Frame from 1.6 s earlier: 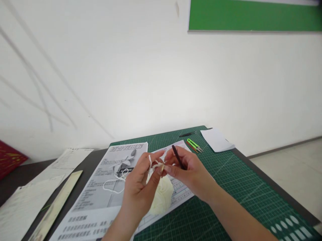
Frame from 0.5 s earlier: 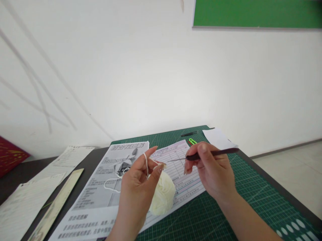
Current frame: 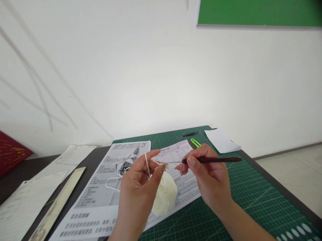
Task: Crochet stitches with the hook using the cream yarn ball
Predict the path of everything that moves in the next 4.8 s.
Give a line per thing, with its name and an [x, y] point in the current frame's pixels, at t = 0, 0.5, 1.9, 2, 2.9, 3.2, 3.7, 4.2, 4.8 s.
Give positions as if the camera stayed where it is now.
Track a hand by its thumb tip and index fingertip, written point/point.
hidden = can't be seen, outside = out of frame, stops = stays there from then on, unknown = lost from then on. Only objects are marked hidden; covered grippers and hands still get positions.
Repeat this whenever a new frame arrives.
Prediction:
dark-handled crochet hook: [204, 161] [205, 162] [191, 168] [191, 168] [195, 167] [196, 163] [202, 167] [198, 165] [198, 165]
cream crochet piece with yarn strand: [163, 165] [165, 166] [165, 167] [165, 167] [168, 167] [166, 165] [167, 159] [169, 162] [169, 167]
left hand: [164, 164]/[158, 151] [166, 166]/[161, 164] [167, 166]/[157, 150] [166, 165]/[158, 150] [165, 167]/[163, 152] [163, 163]/[155, 144] [153, 158]/[140, 137] [96, 141]/[99, 139] [173, 174]/[173, 176]
right hand: [189, 158]/[191, 163] [189, 160]/[192, 164] [168, 168]/[166, 164] [169, 167]/[166, 165] [171, 164]/[169, 160] [173, 163]/[172, 159] [175, 163]/[174, 160] [173, 162]/[170, 159] [171, 165]/[168, 163]

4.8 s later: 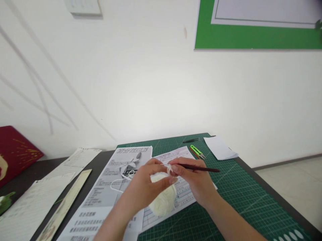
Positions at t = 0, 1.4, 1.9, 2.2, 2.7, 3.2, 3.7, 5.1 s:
dark-handled crochet hook: [194, 167] [202, 168] [203, 166] [203, 167] [201, 170] [198, 169] [194, 171] [195, 173]
cream crochet piece with yarn strand: [170, 169] [176, 165] [177, 163] [176, 164] [175, 162] [173, 165] [171, 170] [174, 174]
left hand: [173, 175]/[173, 176] [150, 139]/[161, 139] [158, 146]/[166, 150] [138, 143]/[146, 141] [170, 152]/[164, 167] [171, 161]/[170, 143] [170, 169]/[165, 146] [172, 173]/[166, 145]
right hand: [172, 166]/[169, 165] [178, 166]/[176, 165] [179, 164]/[177, 162] [178, 164]/[176, 163] [177, 163]/[174, 161] [176, 164]/[173, 161] [174, 169]/[170, 167] [177, 177]/[171, 170]

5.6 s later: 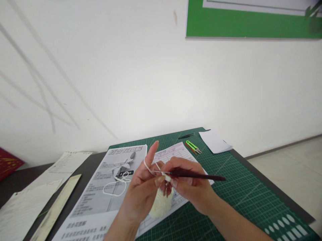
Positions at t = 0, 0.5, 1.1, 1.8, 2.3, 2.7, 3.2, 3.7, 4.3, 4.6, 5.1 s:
dark-handled crochet hook: [192, 175] [194, 182] [198, 184] [198, 183] [197, 181] [197, 175] [201, 167] [191, 168] [192, 175] [191, 176] [192, 173]
cream crochet piece with yarn strand: [168, 178] [168, 179] [169, 180] [168, 179] [166, 176] [164, 171] [163, 170] [161, 163] [165, 168] stops
left hand: [163, 177]/[156, 144] [162, 177]/[156, 145] [162, 177]/[157, 145] [162, 176]/[157, 144] [167, 171]/[166, 149] [165, 168]/[162, 147] [163, 170]/[173, 153] [162, 162]/[154, 145] [164, 165]/[157, 146] [164, 165]/[156, 145] [123, 150]/[130, 141]
right hand: [168, 183]/[163, 174] [167, 181]/[164, 178] [168, 183]/[169, 180] [167, 182]/[171, 181] [173, 175]/[168, 181] [178, 160]/[174, 171] [190, 151]/[184, 172] [171, 157]/[165, 162] [167, 167]/[163, 167] [168, 167]/[163, 169] [168, 168]/[166, 172]

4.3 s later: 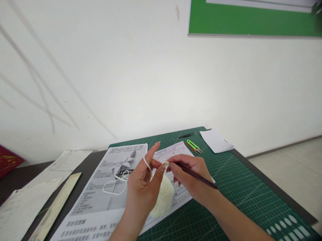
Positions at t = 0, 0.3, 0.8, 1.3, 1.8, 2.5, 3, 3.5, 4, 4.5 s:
dark-handled crochet hook: [193, 174] [193, 175] [194, 172] [194, 170] [194, 172] [191, 174] [193, 177] [190, 170] [195, 175] [194, 183]
cream crochet piece with yarn strand: [166, 167] [166, 167] [166, 167] [166, 172] [166, 178] [164, 175] [165, 175] [164, 178] [162, 173] [165, 170]
left hand: [165, 164]/[158, 144] [165, 164]/[157, 143] [123, 148]/[131, 140] [73, 151]/[86, 152] [59, 159]/[64, 164] [143, 157]/[143, 159] [167, 171]/[163, 169] [167, 172]/[168, 158] [164, 170]/[164, 164] [165, 169]/[165, 167]
right hand: [168, 166]/[163, 166] [169, 166]/[164, 168] [169, 167]/[167, 171] [169, 170]/[168, 173] [168, 174]/[168, 178] [167, 172]/[164, 175] [167, 173]/[164, 176] [169, 162]/[159, 159] [165, 171]/[165, 180] [168, 166]/[164, 170]

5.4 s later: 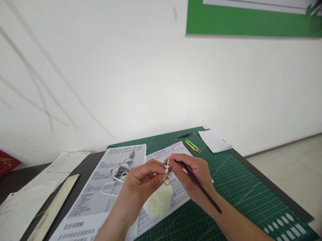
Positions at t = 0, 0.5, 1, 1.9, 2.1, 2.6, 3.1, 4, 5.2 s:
dark-handled crochet hook: [197, 183] [188, 182] [207, 175] [207, 175] [207, 175] [204, 174] [204, 174] [198, 167] [194, 168]
cream crochet piece with yarn strand: [167, 172] [158, 169] [160, 171] [163, 172] [163, 172] [163, 171] [163, 171] [163, 171] [169, 171]
left hand: [168, 175]/[169, 176] [159, 169]/[158, 172] [160, 174]/[162, 176] [161, 179]/[167, 179] [160, 179]/[166, 179] [159, 179]/[166, 179] [159, 180]/[166, 178] [159, 179]/[167, 177] [170, 175]/[173, 176]
right hand: [170, 163]/[164, 165] [169, 164]/[161, 156] [189, 163]/[193, 174] [186, 162]/[192, 177] [186, 162]/[192, 177] [183, 161]/[190, 176] [185, 161]/[191, 176] [184, 154]/[188, 170] [184, 161]/[183, 169]

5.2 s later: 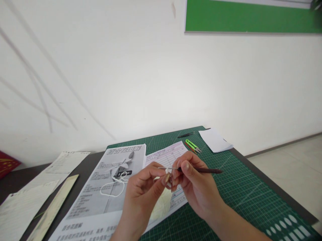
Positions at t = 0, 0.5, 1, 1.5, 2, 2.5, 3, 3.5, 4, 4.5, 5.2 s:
dark-handled crochet hook: [194, 170] [196, 171] [193, 170] [203, 164] [206, 164] [198, 170] [185, 168] [179, 161] [181, 162] [182, 163] [180, 167]
cream crochet piece with yarn strand: [168, 173] [168, 173] [167, 165] [172, 161] [182, 163] [160, 165] [163, 161] [150, 164] [158, 166] [159, 163] [158, 166]
left hand: [169, 177]/[172, 178] [168, 177]/[171, 177] [164, 178]/[177, 171] [152, 168]/[157, 171] [118, 164]/[119, 164] [169, 167]/[169, 155] [162, 159]/[164, 163] [159, 161]/[161, 169] [165, 165]/[164, 184] [165, 162]/[165, 179] [166, 166]/[163, 176]
right hand: [183, 163]/[182, 171] [175, 164]/[174, 170] [169, 160]/[165, 160] [176, 158]/[176, 157] [184, 161]/[185, 161] [169, 167]/[169, 166] [175, 154]/[159, 160] [167, 158]/[167, 159] [167, 162]/[166, 159] [165, 159]/[160, 159] [165, 161]/[154, 161]

